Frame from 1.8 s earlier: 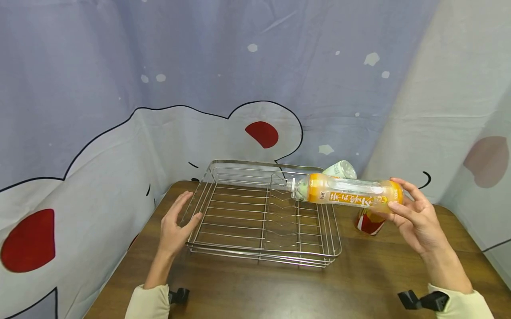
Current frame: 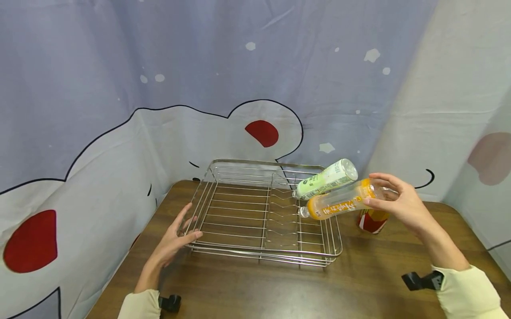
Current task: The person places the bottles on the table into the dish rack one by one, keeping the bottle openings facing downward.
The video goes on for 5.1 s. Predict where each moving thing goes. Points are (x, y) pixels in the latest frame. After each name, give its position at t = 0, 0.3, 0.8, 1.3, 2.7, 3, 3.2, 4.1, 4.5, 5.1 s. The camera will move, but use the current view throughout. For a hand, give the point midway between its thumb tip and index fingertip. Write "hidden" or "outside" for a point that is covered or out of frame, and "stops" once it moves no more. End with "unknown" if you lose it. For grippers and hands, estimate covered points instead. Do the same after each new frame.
clear plastic bottle with orange label: (339, 201) (333, 202) (327, 202) (328, 204) stops
right hand: (361, 187) (352, 187) (341, 187) (342, 189) (391, 168) (399, 178) (396, 187) (376, 206) (368, 208) (366, 212)

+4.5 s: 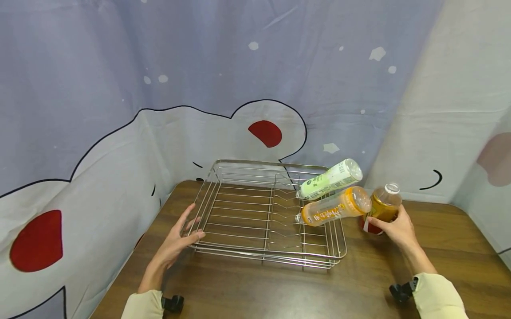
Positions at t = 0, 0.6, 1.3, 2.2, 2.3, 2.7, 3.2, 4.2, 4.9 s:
plastic bottle with red and yellow label: (382, 209) (383, 208) (398, 201) (400, 183) (399, 182) (386, 180) (372, 180) (351, 176) (332, 181)
left hand: (197, 217) (197, 217) (196, 217) (197, 217) (197, 217) (197, 217) (197, 217) (226, 184) (289, 173)
right hand: (373, 209) (372, 213) (388, 207) (390, 192) (388, 192) (376, 189) (365, 186) (350, 182) (336, 185)

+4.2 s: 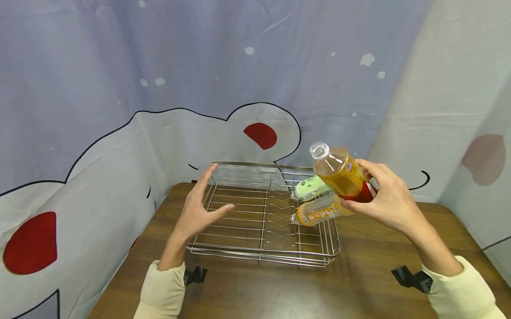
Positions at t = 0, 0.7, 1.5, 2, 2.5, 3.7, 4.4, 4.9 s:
plastic bottle with red and yellow label: (343, 175) (326, 180) (318, 187) (316, 189) (317, 191) (321, 196) (318, 198) hidden
left hand: (223, 185) (285, 173) (296, 184) (295, 188) (289, 189) (286, 193) (284, 195) unknown
right hand: (343, 182) (330, 185) (324, 188) (323, 189) (326, 191) (346, 189) (343, 191) unknown

